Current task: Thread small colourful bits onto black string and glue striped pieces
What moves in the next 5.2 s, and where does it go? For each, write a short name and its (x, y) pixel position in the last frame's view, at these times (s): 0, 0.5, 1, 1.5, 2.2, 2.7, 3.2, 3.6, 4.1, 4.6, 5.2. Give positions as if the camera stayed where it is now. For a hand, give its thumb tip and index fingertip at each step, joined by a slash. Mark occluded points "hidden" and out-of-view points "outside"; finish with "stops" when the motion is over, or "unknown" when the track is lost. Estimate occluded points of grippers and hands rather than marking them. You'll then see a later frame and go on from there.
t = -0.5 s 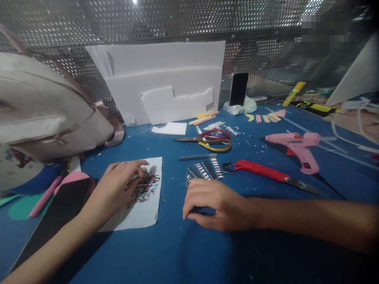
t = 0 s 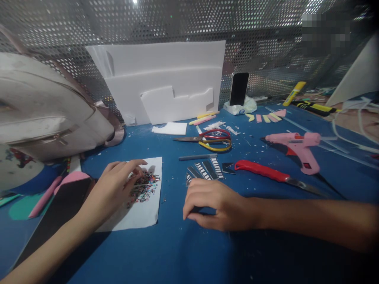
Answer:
left hand: (136, 173)/(146, 166) (138, 173)/(144, 168) (142, 176)/(147, 175) (141, 176)/(146, 175) (145, 179)/(149, 175) (145, 179)/(152, 175) (144, 178)/(153, 170) (141, 177)/(147, 167) (171, 208)/(173, 194) (174, 212)/(176, 196) (175, 212)/(176, 196)
right hand: (191, 218)/(187, 222) (191, 217)/(187, 221) (191, 217)/(187, 223) (191, 217)/(187, 223) (191, 217)/(187, 221) (190, 216)/(186, 220) (191, 217)/(187, 221) (190, 218)/(186, 222) (190, 207)/(188, 212) (190, 204)/(191, 208) (191, 205)/(194, 209)

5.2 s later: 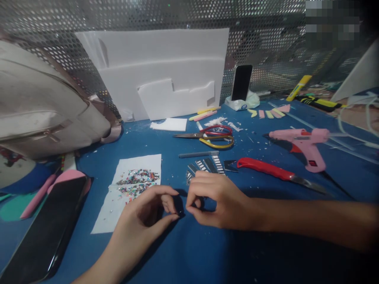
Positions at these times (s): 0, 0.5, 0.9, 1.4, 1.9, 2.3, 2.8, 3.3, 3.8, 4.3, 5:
thin black string: (185, 209) (186, 211) (186, 211) (186, 211) (185, 211) (185, 211) (185, 212) (184, 216) (184, 223) (184, 224) hidden
tiny colourful bead: (180, 214) (180, 215) (181, 215) (181, 216) (181, 216) (181, 216) (181, 215) (181, 217) (183, 223) (184, 225) hidden
left hand: (176, 213)/(177, 196) (176, 214)/(178, 198) (178, 215)/(180, 198) (177, 216)/(179, 199) (178, 215)/(180, 198) (177, 214)/(179, 198) (176, 215)/(178, 199) (176, 217)/(177, 201) (180, 222)/(184, 210) (181, 223)/(185, 209) (183, 231)/(186, 212)
right hand: (192, 206)/(195, 210) (191, 209)/(196, 213) (191, 209)/(196, 213) (192, 210)/(197, 213) (191, 209)/(197, 213) (192, 210)/(197, 214) (191, 211)/(196, 215) (191, 217)/(196, 219) (190, 222)/(192, 224) (189, 223)/(189, 225) (191, 228)/(190, 229)

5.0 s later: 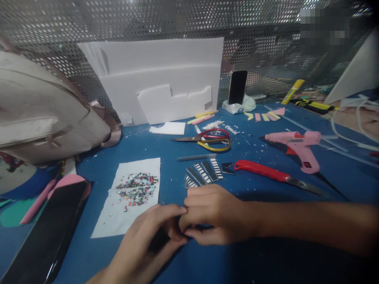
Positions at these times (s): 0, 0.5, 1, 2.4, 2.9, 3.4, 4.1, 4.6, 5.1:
left hand: (181, 233)/(184, 214) (188, 250)/(194, 253) (183, 240)/(188, 242) (129, 186)/(128, 185) unknown
right hand: (189, 230)/(188, 232) (190, 218)/(189, 219) (190, 234)/(189, 234) (189, 221)/(186, 225) stops

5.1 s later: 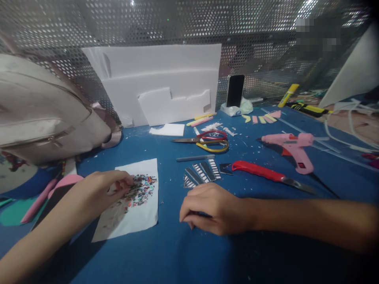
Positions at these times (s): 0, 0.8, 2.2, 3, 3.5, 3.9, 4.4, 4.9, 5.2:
left hand: (128, 188)/(133, 186) (129, 179)/(133, 178) (128, 192)/(143, 181) (133, 186)/(135, 186) (177, 221)/(177, 227) (175, 218)/(178, 223) stops
right hand: (187, 221)/(184, 224) (187, 221)/(184, 224) (187, 222)/(183, 225) (186, 220)/(184, 222) (188, 218)/(189, 219) (188, 217)/(192, 216) (189, 218)/(195, 218) stops

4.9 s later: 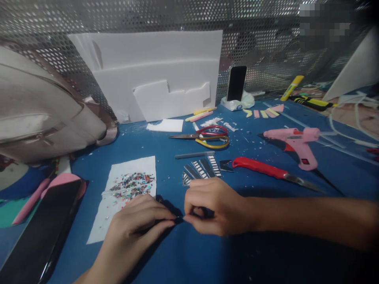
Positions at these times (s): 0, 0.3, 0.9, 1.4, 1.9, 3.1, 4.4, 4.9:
left hand: (173, 218)/(176, 223) (173, 218)/(177, 222) (173, 222)/(179, 226) (179, 230)/(179, 238) (185, 242)/(188, 244) (186, 273)/(192, 268) (141, 194)/(141, 198) (135, 189)/(134, 191)
right hand: (187, 221)/(194, 220) (187, 221)/(193, 220) (186, 225)/(193, 222) (186, 233)/(185, 229) (187, 226)/(187, 227) (184, 229)/(185, 229) stops

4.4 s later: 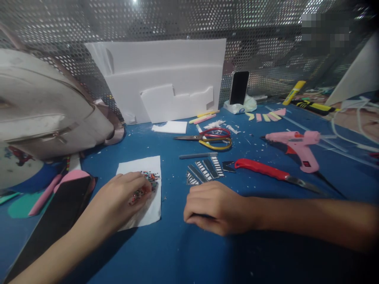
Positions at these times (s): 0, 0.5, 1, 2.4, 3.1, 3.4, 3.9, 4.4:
thin black string: hidden hidden hidden (187, 203) (186, 205) (186, 205) (188, 209) (185, 215)
tiny colourful bead: hidden hidden (165, 200) (175, 212) (175, 212) (175, 212) (176, 211) (178, 218)
left hand: (147, 190)/(147, 195) (142, 185)/(141, 187) (160, 199)/(162, 195) (170, 212)/(173, 203) (170, 211)/(173, 204) (170, 211)/(173, 203) (170, 211)/(174, 206) (172, 217)/(177, 215)
right hand: (190, 222)/(190, 224) (190, 221)/(190, 225) (193, 207)/(194, 212) (196, 204)/(199, 206) (197, 204)/(199, 207) (196, 204)/(198, 208) (197, 209)/(200, 213) (191, 215)/(198, 218)

